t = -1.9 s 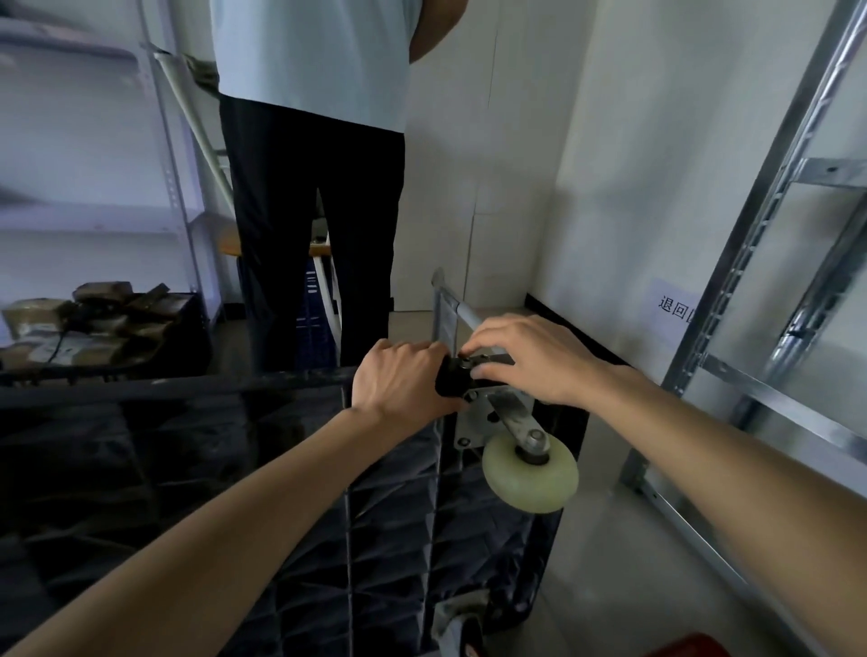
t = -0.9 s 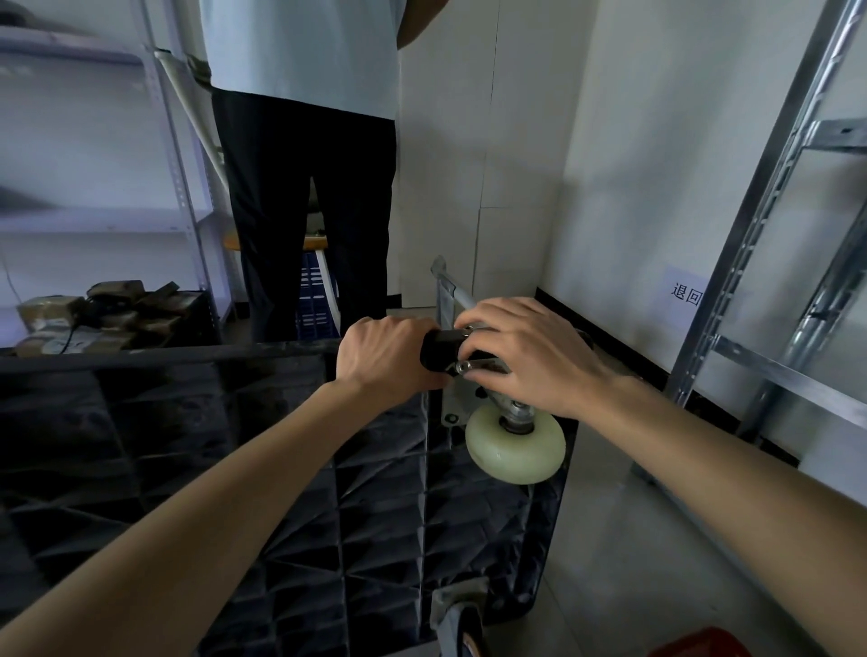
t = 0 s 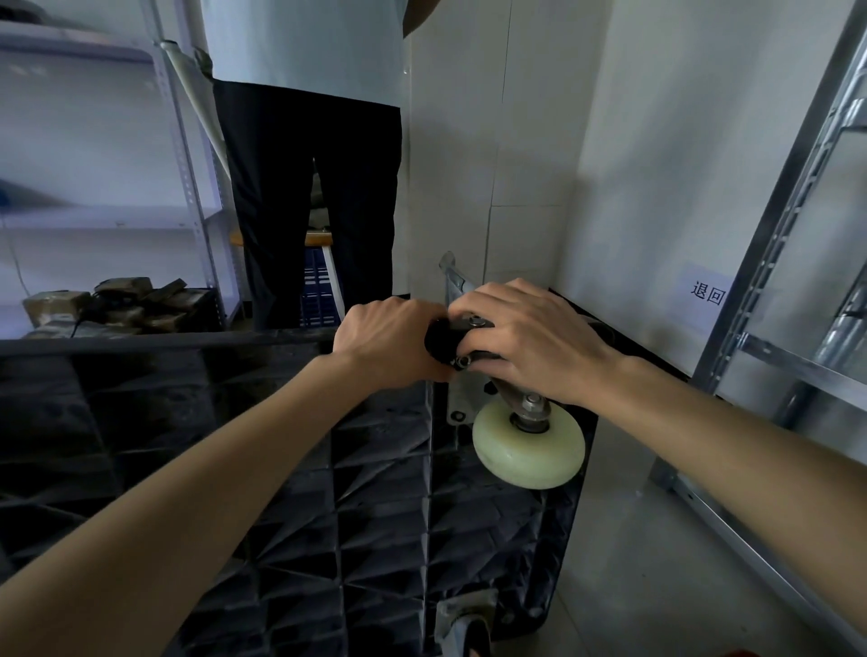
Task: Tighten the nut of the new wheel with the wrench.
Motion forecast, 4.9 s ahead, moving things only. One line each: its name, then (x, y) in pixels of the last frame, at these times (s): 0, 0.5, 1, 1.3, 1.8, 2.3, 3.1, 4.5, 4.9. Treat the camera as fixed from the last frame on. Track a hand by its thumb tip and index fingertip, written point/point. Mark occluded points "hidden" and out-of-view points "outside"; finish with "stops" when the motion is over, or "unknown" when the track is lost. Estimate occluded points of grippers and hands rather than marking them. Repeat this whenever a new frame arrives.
small steel hex nut: (462, 362) (461, 362) (461, 363) (461, 362) (459, 364) (458, 365) (472, 320) (469, 362) (466, 363)
left hand: (461, 368)/(445, 331) (458, 377)/(459, 328) (459, 378)/(461, 320) (461, 377)/(453, 324) (461, 376)/(457, 323) (461, 376)/(449, 332) (456, 369)/(463, 325) (420, 366)/(467, 324) (421, 368)/(467, 325)
right hand: (473, 370)/(465, 353) (474, 371)/(468, 354) (472, 376)/(469, 359) (470, 376)/(460, 357) (461, 383)/(472, 359) (466, 379)/(465, 366) (468, 329)/(473, 314) (465, 369)/(478, 357) (466, 378)/(479, 359)

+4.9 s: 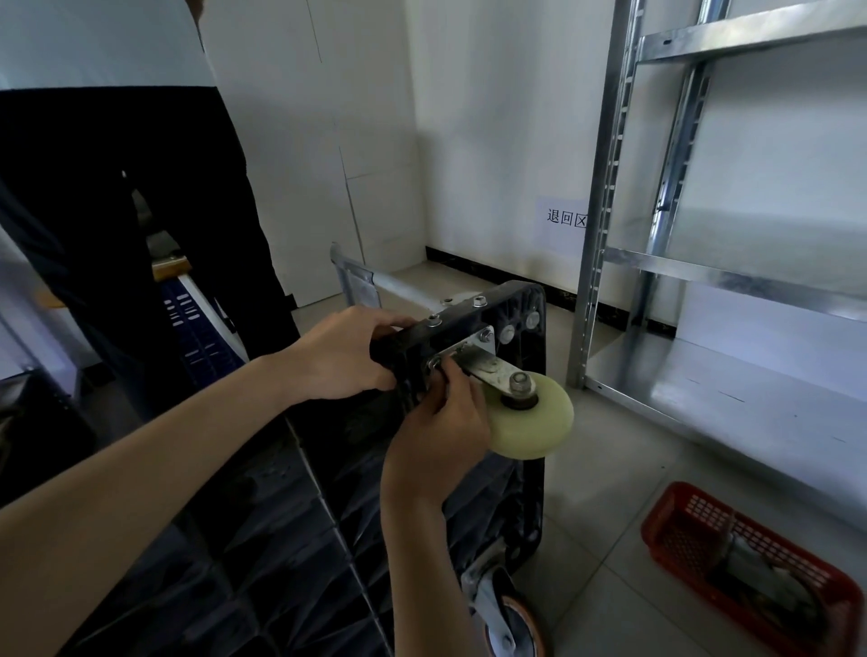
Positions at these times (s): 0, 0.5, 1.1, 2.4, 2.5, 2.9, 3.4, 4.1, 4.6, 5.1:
right hand: (444, 379)/(449, 356) (442, 354)/(445, 365) (440, 366)/(443, 360) (440, 377)/(441, 355) (445, 372)/(440, 363) (441, 376)/(446, 353) (436, 373)/(445, 358) (428, 372)/(441, 358) (444, 365)/(433, 368) (437, 372)/(438, 364)

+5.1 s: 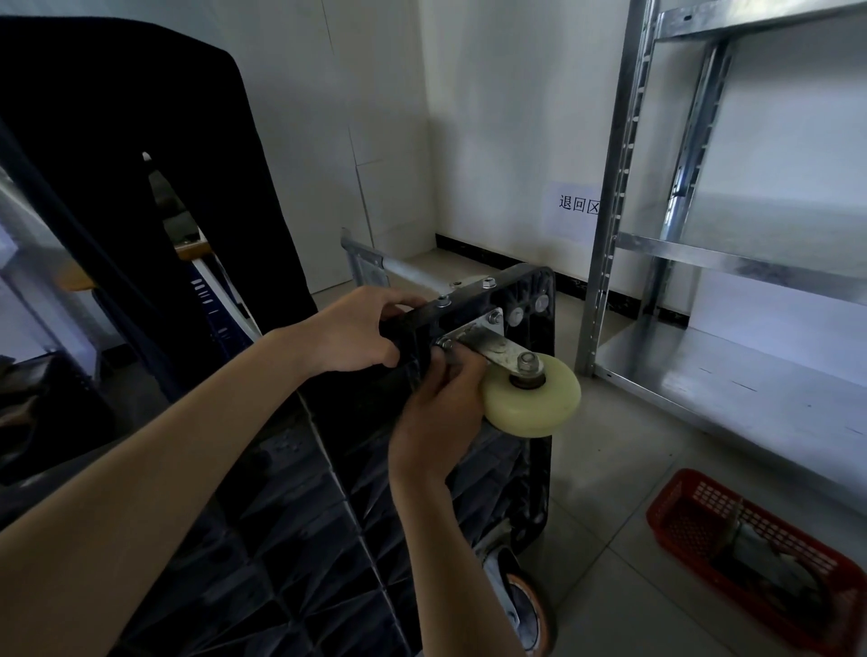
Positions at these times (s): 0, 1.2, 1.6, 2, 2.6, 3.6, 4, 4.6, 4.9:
left hand: (394, 361)/(431, 311) (395, 360)/(430, 310) (392, 361)/(429, 312) (393, 361)/(430, 310) (394, 362)/(429, 312) (410, 370)/(389, 296) (492, 522)/(481, 477) outside/(585, 645) outside
right hand: (445, 352)/(447, 345) (450, 354)/(448, 337) (453, 352)/(449, 336) (450, 350)/(449, 341) (446, 351)/(453, 337) (439, 313)/(438, 290) (610, 521)/(603, 508) outside outside

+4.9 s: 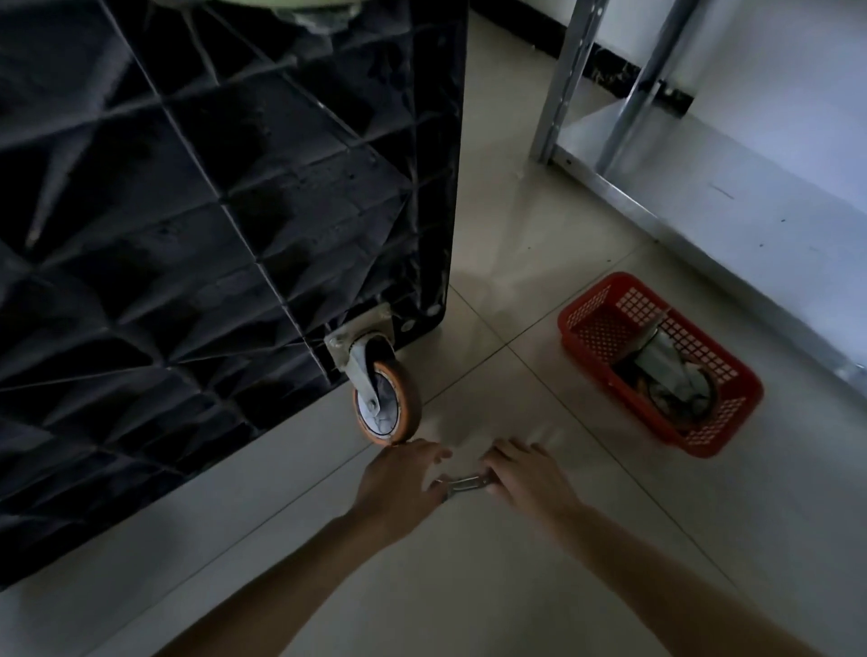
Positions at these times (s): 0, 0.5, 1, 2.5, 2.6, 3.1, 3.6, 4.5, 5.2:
silver open-ended wrench: (474, 482) (475, 452) (330, 393) outside outside hidden outside outside outside
left hand: (452, 477)/(452, 445) (462, 459)/(449, 425) (379, 370)/(380, 397) outside outside outside outside outside outside
right hand: (503, 535)/(495, 494) (489, 466)/(494, 463) (428, 394)/(437, 389) outside outside outside outside outside outside

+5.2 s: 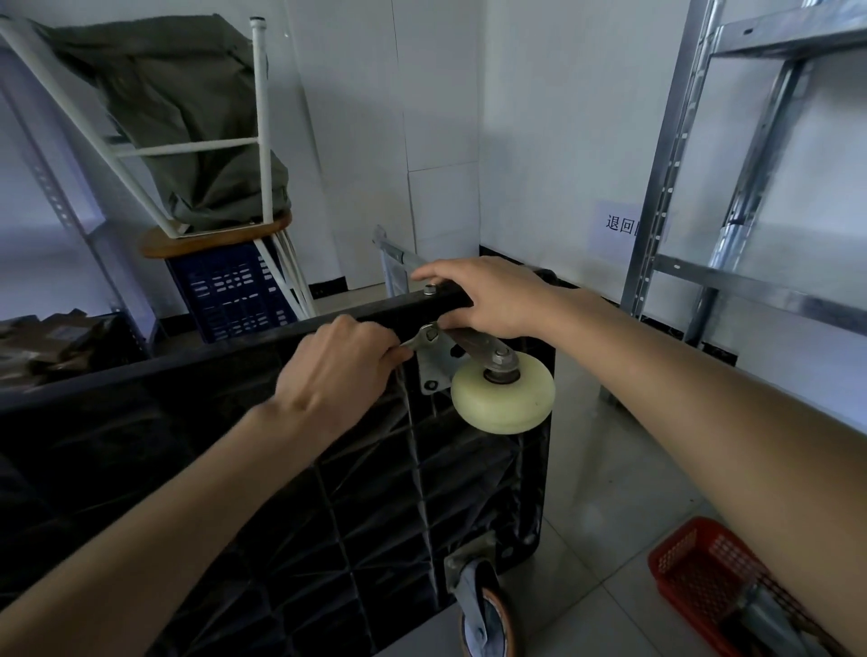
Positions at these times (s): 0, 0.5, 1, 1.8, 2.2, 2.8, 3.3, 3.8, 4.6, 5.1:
silver open-ended wrench: (401, 350) (405, 346) (396, 369) (418, 371) (422, 363) (423, 377) (423, 396) (420, 420) (510, 516) (568, 641)
left hand: (408, 341)/(394, 358) (409, 339)/(395, 350) (396, 365)/(385, 377) (419, 368)/(411, 388) (426, 362)/(416, 386) (427, 366)/(417, 384) (429, 366)/(421, 386) (426, 394)/(419, 416) (514, 510)/(493, 528) (573, 638)/outside
right hand: (436, 322)/(413, 270) (438, 322)/(414, 271) (437, 323)/(415, 272) (438, 321)/(415, 270) (438, 321)/(415, 272) (436, 322)/(415, 275) (437, 320)/(415, 274) (439, 322)/(416, 275) (593, 383)/(586, 319) (656, 651)/(636, 589)

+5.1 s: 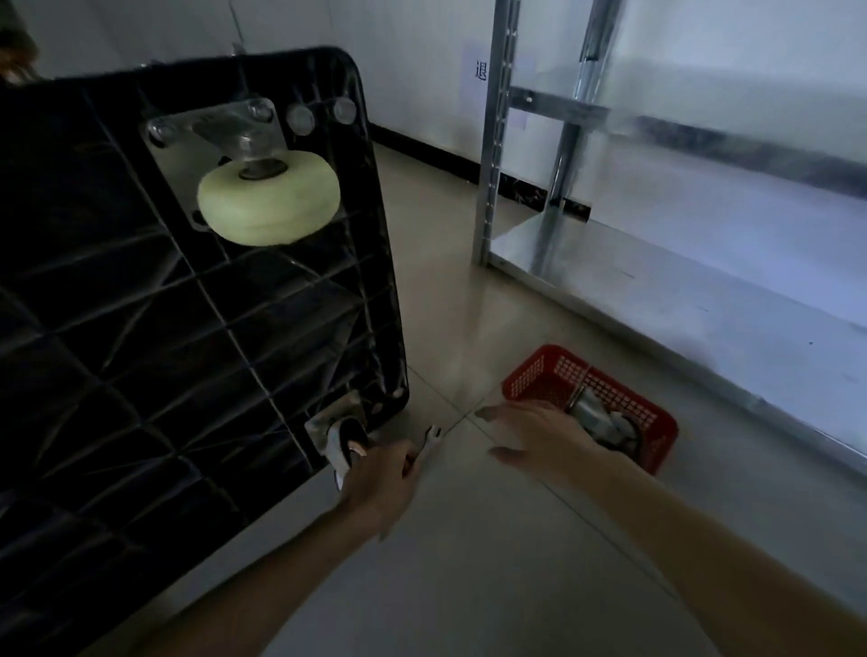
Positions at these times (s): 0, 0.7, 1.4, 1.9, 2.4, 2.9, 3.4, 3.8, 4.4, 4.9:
silver open-ended wrench: (416, 461) (421, 523) (404, 535) stops
small steel hex nut: (149, 64) (149, 64) (149, 64) (149, 64) (149, 64) (149, 64) (151, 65) (142, 18) (163, 49) (124, 66)
left hand: (420, 457)/(410, 475) (416, 520)/(410, 529) (344, 376)/(334, 329) outside (102, 51)/outside (80, 32)/(77, 16) (102, 54)/(103, 58) (113, 35)/(130, 60) (116, 64)/(176, 92) (93, 60)/(175, 74)
right hand: (488, 447)/(475, 404) (453, 494)/(443, 454) (411, 367)/(408, 312) (308, 182)/(286, 89) (190, 37)/outside (110, 2)/outside (146, 53)/(144, 42) (128, 6)/outside (142, 40)/(163, 17) (82, 55)/(121, 38)

